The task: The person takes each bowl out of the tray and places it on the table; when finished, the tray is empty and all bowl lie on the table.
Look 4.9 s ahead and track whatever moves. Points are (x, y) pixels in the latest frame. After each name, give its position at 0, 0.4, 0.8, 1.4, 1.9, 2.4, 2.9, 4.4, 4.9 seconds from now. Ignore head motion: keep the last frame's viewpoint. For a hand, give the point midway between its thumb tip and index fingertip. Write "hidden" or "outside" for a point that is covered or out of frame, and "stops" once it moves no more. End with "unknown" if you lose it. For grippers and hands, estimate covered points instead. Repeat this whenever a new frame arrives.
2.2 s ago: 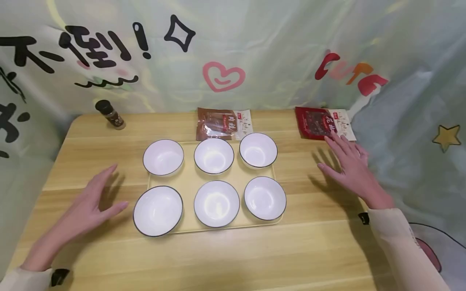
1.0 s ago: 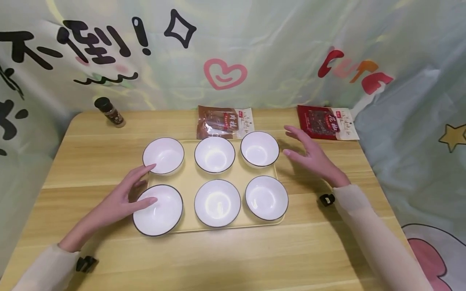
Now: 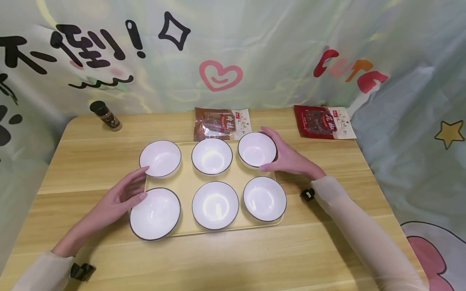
white bowl with dark rim: (257, 150) (256, 151) (256, 151) (261, 144) (274, 138) (290, 137) (292, 142) (288, 144) (288, 144)
right hand: (264, 147) (262, 149) (261, 149) (267, 142) (280, 137) (297, 136) (298, 140) (302, 137) (309, 138)

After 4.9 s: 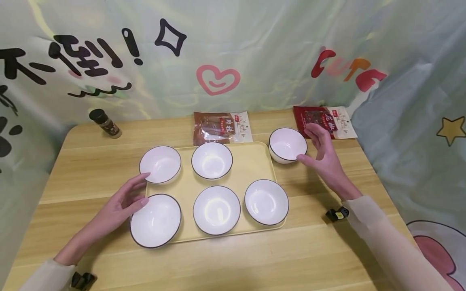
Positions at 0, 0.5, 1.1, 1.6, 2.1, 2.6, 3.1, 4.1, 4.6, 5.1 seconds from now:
white bowl with dark rim: (267, 202) (267, 202) (267, 202) (266, 202) (267, 203) (271, 195) (278, 181) (318, 145) (335, 141) (333, 143)
right hand: (309, 138) (293, 161) (277, 198) (272, 204) (271, 204) (277, 197) (284, 182) (325, 144) (343, 138) (341, 142)

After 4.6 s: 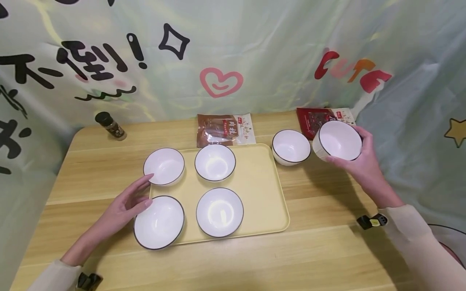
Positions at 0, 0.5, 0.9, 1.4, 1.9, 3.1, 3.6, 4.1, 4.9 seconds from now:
white bowl with dark rim: (339, 142) (337, 145) (331, 147) (328, 148) stops
right hand: (347, 140) (345, 143) (339, 145) (336, 146) (336, 145) (348, 129) (323, 121) (278, 128) (226, 153)

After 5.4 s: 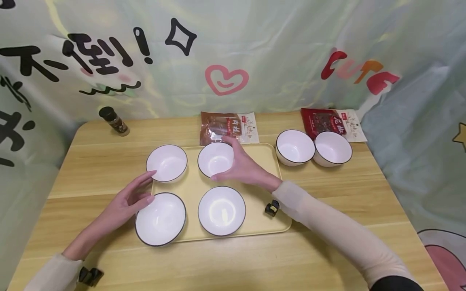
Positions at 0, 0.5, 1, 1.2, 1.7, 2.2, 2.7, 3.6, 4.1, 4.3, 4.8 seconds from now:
white bowl with dark rim: (217, 161) (217, 161) (219, 159) (220, 159) (229, 153) (243, 145) (258, 135) (314, 116) (341, 118) (351, 120) (372, 128)
right hand: (220, 156) (221, 161) (225, 160) (226, 158) (236, 153) (248, 146) (264, 135) (321, 116) (349, 118) (360, 120) (380, 127)

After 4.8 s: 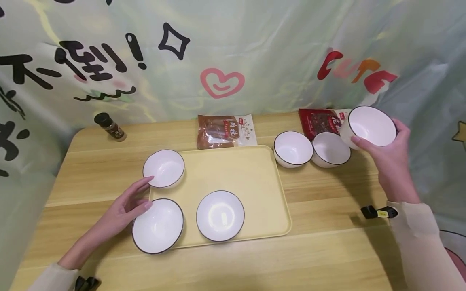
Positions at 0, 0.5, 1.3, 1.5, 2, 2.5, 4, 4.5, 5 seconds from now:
white bowl with dark rim: (370, 128) (380, 136) (375, 151) (375, 152) stops
right hand: (378, 127) (387, 136) (385, 151) (384, 153) (379, 152) (380, 152) (345, 129) (288, 155) (256, 174)

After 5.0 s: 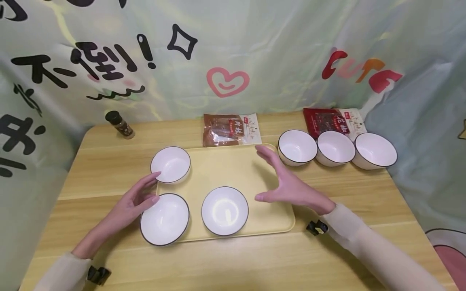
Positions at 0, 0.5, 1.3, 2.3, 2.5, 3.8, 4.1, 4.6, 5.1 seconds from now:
white bowl with dark rim: (225, 211) (225, 211) (225, 211) (239, 186) (242, 181) (289, 173) (299, 177) (307, 183) (310, 183)
right hand: (260, 171) (235, 200) (229, 212) (243, 187) (248, 181) (295, 174) (305, 177) (313, 183) (318, 184)

